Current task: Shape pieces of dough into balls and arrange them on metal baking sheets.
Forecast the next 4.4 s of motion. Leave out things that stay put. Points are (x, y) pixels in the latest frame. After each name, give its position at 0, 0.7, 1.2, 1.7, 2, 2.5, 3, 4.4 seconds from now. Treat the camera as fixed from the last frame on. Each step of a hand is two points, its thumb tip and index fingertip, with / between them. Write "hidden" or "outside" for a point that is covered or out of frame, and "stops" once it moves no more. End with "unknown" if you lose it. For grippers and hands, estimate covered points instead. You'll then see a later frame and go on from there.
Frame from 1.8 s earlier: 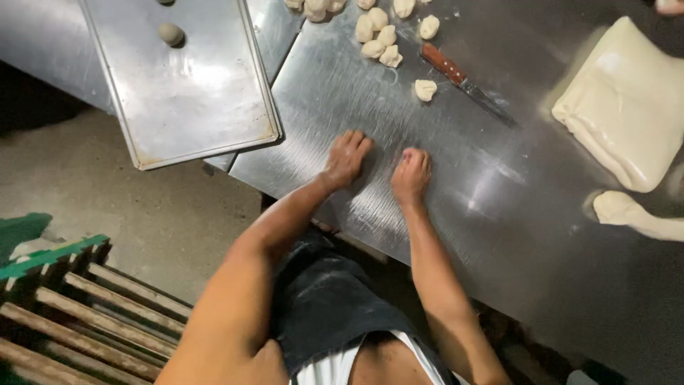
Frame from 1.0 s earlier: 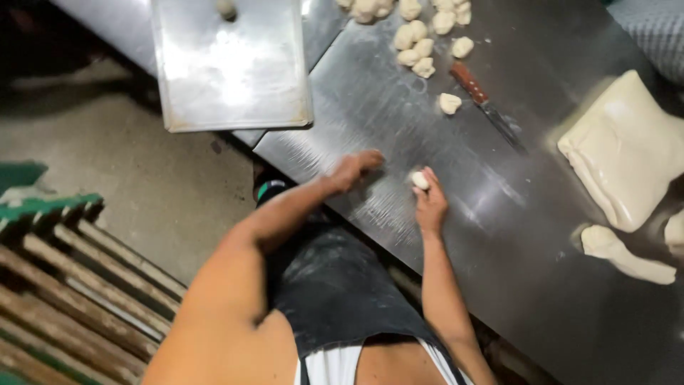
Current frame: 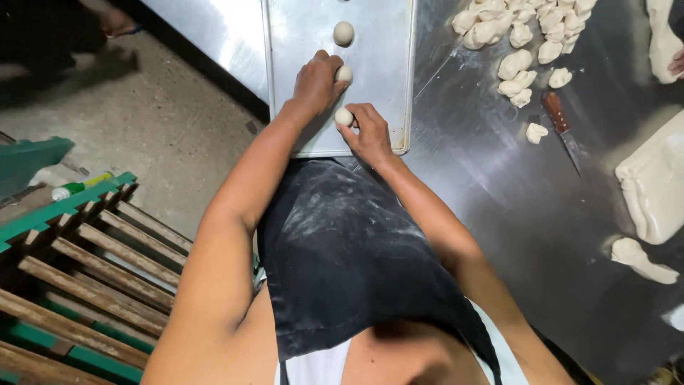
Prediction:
dough ball: (343, 75) (356, 65) stops
dough ball: (344, 117) (357, 123) (333, 103) stops
dough ball: hidden hidden (455, 113) (459, 205) hidden hidden hidden hidden
dough ball: hidden hidden (464, 112) (519, 269) (503, 258) (523, 243) (543, 228) (547, 247)
left hand: (345, 83)/(340, 70) (359, 129)/(356, 119) (427, 122)/(425, 103) (441, 186)/(432, 184) (441, 199)/(445, 190) (445, 223)/(458, 217) (514, 200)/(519, 194) (499, 182)/(505, 175)
right hand: (340, 125)/(346, 108) (477, 53)/(504, 36) (442, 125)/(460, 122) (504, 254)/(509, 252) (486, 247)/(491, 247) (469, 259)/(473, 254) (527, 214)/(534, 216) (533, 238)/(541, 236)

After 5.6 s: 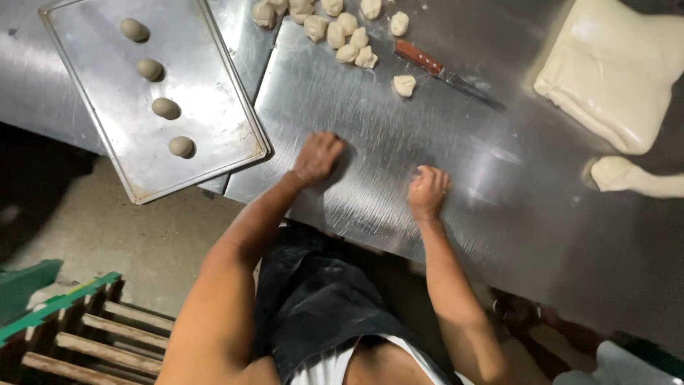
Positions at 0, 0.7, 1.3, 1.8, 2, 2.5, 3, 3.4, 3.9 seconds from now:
dough ball: hidden (283, 160) (23, 74) (13, 29) stops
dough ball: hidden (377, 166) (136, 41) (149, 2) stops
dough ball: hidden hidden hidden hidden hidden outside (286, 102) hidden hidden
dough ball: hidden hidden hidden hidden hidden outside (381, 106) (408, 189) (387, 126)
left hand: (337, 157)/(342, 146) (302, 158)/(298, 147) (89, 85)/(63, 70) (105, 85)/(68, 66) (86, 102)/(52, 97) (125, 98)/(108, 90) (295, 102)/(279, 94) (292, 175)/(290, 167) (371, 132)/(370, 125)
right hand: (416, 175)/(417, 166) (370, 171)/(375, 154) (147, 49)/(136, 27) (160, 21)/outside outside outside (367, 105)/(381, 93) (399, 185)/(412, 177) (385, 125)/(387, 115)

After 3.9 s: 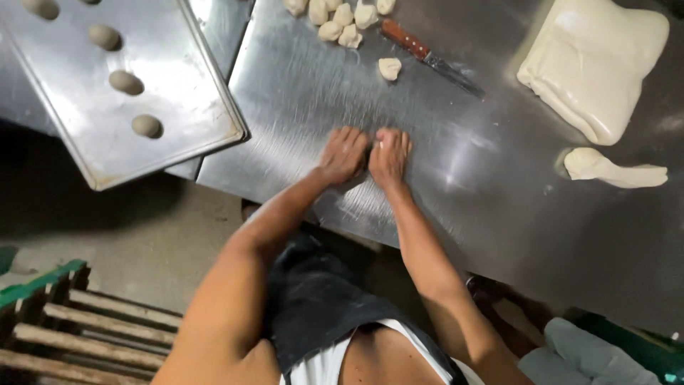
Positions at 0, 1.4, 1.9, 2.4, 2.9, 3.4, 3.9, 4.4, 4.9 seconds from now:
dough ball: (41, 6) (41, 6) (41, 6) (41, 6) (41, 6) (41, 6) (41, 6) (124, 38) (107, 3)
dough ball: hidden hidden hidden hidden hidden (160, 104) (134, 74) (137, 43) (137, 43)
dough ball: (379, 144) hidden hidden (426, 171) (400, 147) (281, 76) (195, 49) (206, 23) (206, 23)
left hand: (364, 150)/(363, 142) (387, 116)/(388, 108) (344, 128)/(346, 120) (352, 155)/(355, 148) (368, 156)/(380, 140) (181, 113)/(165, 95) (157, 86)/(140, 71) (153, 59)/(140, 37) (179, 59)/(159, 45)
right hand: (377, 143)/(379, 134) (411, 121)/(418, 116) (440, 158)/(443, 153) (421, 167)/(425, 161) (389, 150)/(399, 133) (287, 87)/(289, 65) (204, 62)/(198, 43) (287, 21)/(293, 1) outside

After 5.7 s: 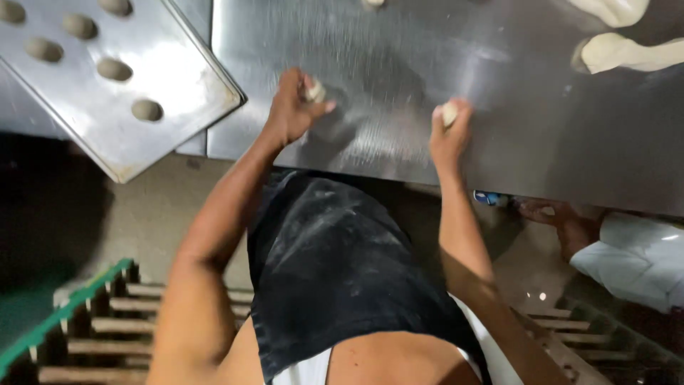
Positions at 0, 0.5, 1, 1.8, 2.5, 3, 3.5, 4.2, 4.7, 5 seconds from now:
metal baking sheet: (107, 59) (107, 59) (107, 59) (107, 59) (107, 59) (107, 59) (107, 59) (107, 59) (202, 79) (202, 84)
dough ball: (313, 92) hidden hidden hidden hidden hidden (380, 120) (163, 104) (189, 130) (189, 130)
dough ball: (449, 112) (433, 121) hidden hidden hidden hidden (420, 118) (236, 63) (254, 85) (254, 85)
left hand: (326, 103)/(313, 84) (394, 122)/(393, 114) (318, 129)/(317, 116) (343, 110)/(340, 98) (358, 110)/(357, 97) (368, 129)/(371, 119) (370, 128)/(386, 111) (179, 108)/(159, 98) (173, 166)/(174, 173) (186, 171)/(193, 178)
right hand: (438, 109)/(452, 101) (426, 119)/(437, 113) (443, 147)/(449, 146) (454, 119)/(458, 112) (462, 119)/(466, 112) (457, 131)/(461, 125) (419, 124)/(419, 106) (230, 71)/(223, 51) (299, 92)/(304, 84) (300, 97)/(306, 93)

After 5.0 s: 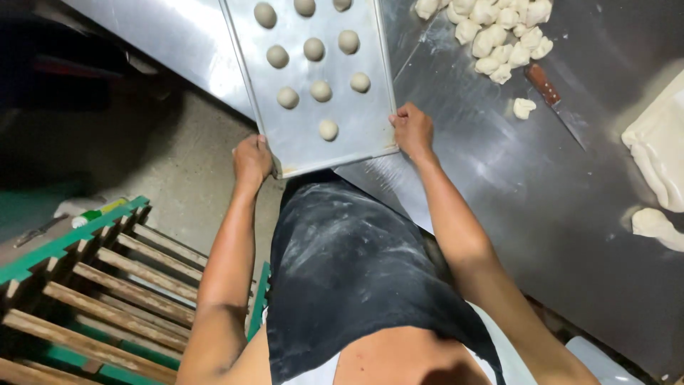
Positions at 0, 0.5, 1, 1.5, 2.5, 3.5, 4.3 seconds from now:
metal baking sheet: (313, 62) (312, 72) (356, 109) stops
dough ball: (524, 108) (524, 108) (479, 63) (473, 68) hidden hidden hidden
left hand: (261, 133)/(262, 141) (270, 146)/(269, 151) (268, 163)/(271, 164) (394, 120)/(388, 104) (557, 212)/(560, 205) (539, 213)/(552, 203) (532, 208)/(543, 199)
right hand: (392, 114)/(398, 113) (392, 120)/(402, 121) (468, 68)/(487, 44) (457, 70)/(470, 57) (574, 207)/(581, 205) (562, 217)/(564, 211) (565, 211)/(568, 206)

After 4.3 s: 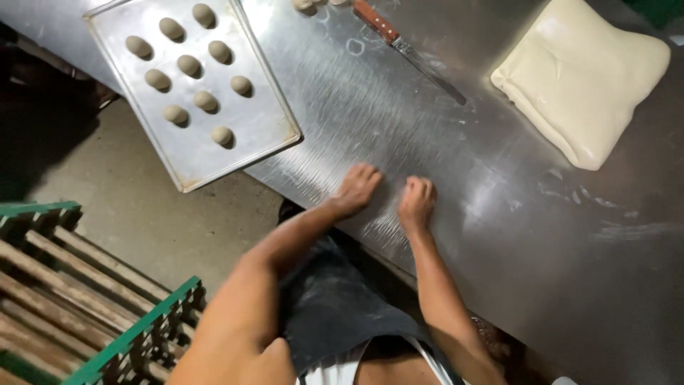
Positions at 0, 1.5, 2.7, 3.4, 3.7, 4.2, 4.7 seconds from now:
dough ball: (175, 114) (175, 114) (143, 146) (112, 159) stops
dough ball: (242, 86) (242, 86) (201, 110) (187, 126) stops
dough ball: hidden (297, 186) (129, 184) stops
dough ball: hidden (395, 184) (203, 152) stops
left hand: (372, 186)/(379, 175) (306, 185)/(301, 176) (146, 149)/(132, 140) (112, 92)/(65, 75) (115, 97)/(76, 78) (154, 135)/(120, 116) (180, 140)/(146, 122)
right hand: (409, 185)/(411, 180) (390, 186)/(396, 169) (185, 121)/(175, 101) (132, 83)/(119, 40) (142, 94)/(130, 50) (181, 132)/(172, 90) (110, 93)/(110, 50)

